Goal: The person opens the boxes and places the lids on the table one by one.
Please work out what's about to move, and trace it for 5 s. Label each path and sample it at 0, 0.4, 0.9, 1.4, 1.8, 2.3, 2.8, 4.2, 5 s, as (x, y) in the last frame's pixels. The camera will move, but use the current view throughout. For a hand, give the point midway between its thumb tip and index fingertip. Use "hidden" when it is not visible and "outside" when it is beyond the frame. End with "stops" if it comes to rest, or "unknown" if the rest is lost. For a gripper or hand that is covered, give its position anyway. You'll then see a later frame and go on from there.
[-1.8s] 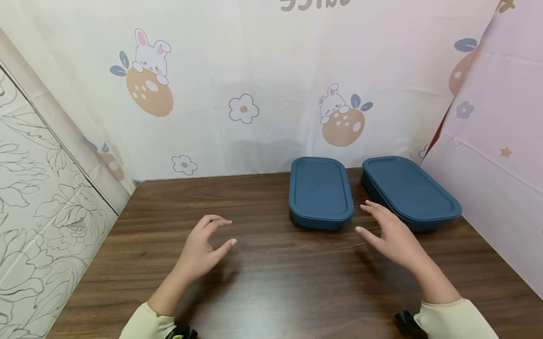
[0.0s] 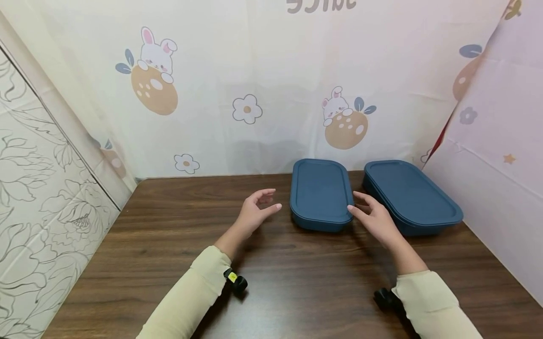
dark blue rectangular lid: (322, 190) (322, 190) (323, 191) (322, 191) (321, 192) (317, 194) (311, 196) (292, 207) (285, 218)
dark blue box base: (322, 226) (322, 226) (322, 227) (322, 226) (321, 227) (317, 230) (312, 234) (294, 249) (287, 260)
left hand: (286, 198) (293, 195) (299, 193) (301, 195) (301, 196) (296, 198) (290, 202) (269, 218) (261, 230)
right hand: (362, 199) (360, 196) (359, 192) (361, 194) (360, 197) (356, 198) (351, 199) (332, 210) (326, 219)

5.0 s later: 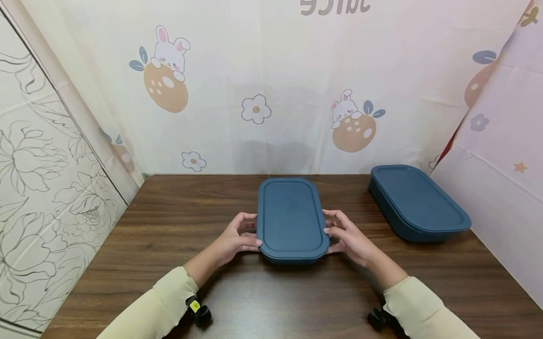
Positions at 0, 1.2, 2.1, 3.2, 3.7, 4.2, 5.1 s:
left hand: (267, 230) (264, 241) (261, 242) (252, 248) (266, 253) (287, 264) (299, 266)
right hand: (332, 221) (330, 227) (338, 230) (336, 241) (332, 256) (327, 263) (327, 268)

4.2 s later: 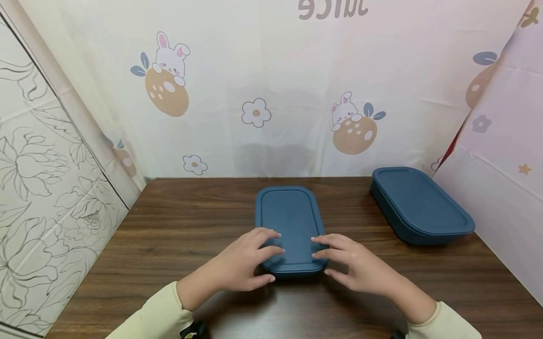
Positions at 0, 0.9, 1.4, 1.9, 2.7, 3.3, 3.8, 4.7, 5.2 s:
dark blue rectangular lid: (291, 228) (291, 228) (290, 227) (289, 227) (288, 225) (287, 221) (284, 215) (275, 206) (270, 204)
left hand: (287, 267) (299, 270) (298, 271) (297, 273) (301, 266) (295, 256) (287, 249) (268, 237) (259, 233)
right hand: (328, 267) (327, 272) (327, 272) (326, 272) (321, 268) (323, 257) (330, 250) (337, 245) (339, 240)

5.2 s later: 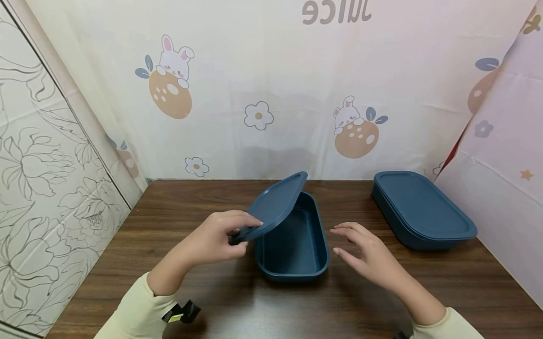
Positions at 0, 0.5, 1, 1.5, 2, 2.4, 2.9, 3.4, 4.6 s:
dark blue rectangular lid: (273, 206) (265, 197) (253, 192) (245, 191) (233, 190) (224, 192) (214, 199) (203, 206) (184, 203)
dark blue box base: (293, 241) (293, 241) (293, 241) (293, 241) (293, 241) (291, 235) (289, 235) (281, 234) (256, 214)
left hand: (262, 236) (251, 227) (239, 219) (228, 212) (217, 205) (208, 204) (195, 209) (180, 217) (175, 221)
right hand: (342, 243) (338, 241) (333, 240) (332, 244) (332, 246) (332, 247) (332, 248) (323, 245) (294, 222)

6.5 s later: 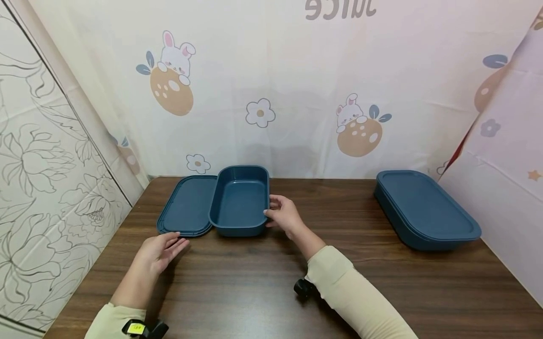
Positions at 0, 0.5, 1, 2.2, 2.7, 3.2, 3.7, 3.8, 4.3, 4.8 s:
left hand: (180, 234) (192, 234) (201, 240) (238, 254) (265, 257) (285, 263) (301, 267) (303, 266) (316, 258) (337, 259)
right hand: (274, 204) (280, 206) (290, 214) (317, 234) (332, 239) (349, 247) (365, 250) (369, 249) (394, 248) (415, 244)

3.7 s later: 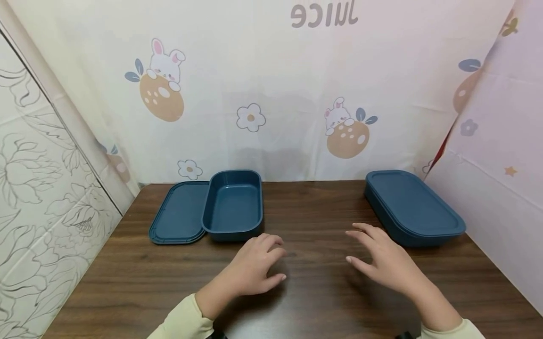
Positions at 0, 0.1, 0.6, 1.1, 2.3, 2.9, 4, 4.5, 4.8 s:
larger dark blue lidded box: (414, 207) (414, 207) (414, 207) (414, 207) (414, 207) (413, 209) (406, 215) (402, 220) (402, 220)
left hand: (294, 267) (297, 266) (309, 257) (330, 257) (364, 256) (373, 240) (380, 240) (383, 228) (383, 223)
right hand: (356, 248) (359, 247) (383, 245) (403, 240) (458, 222) (474, 220) (460, 230) (455, 235) unknown

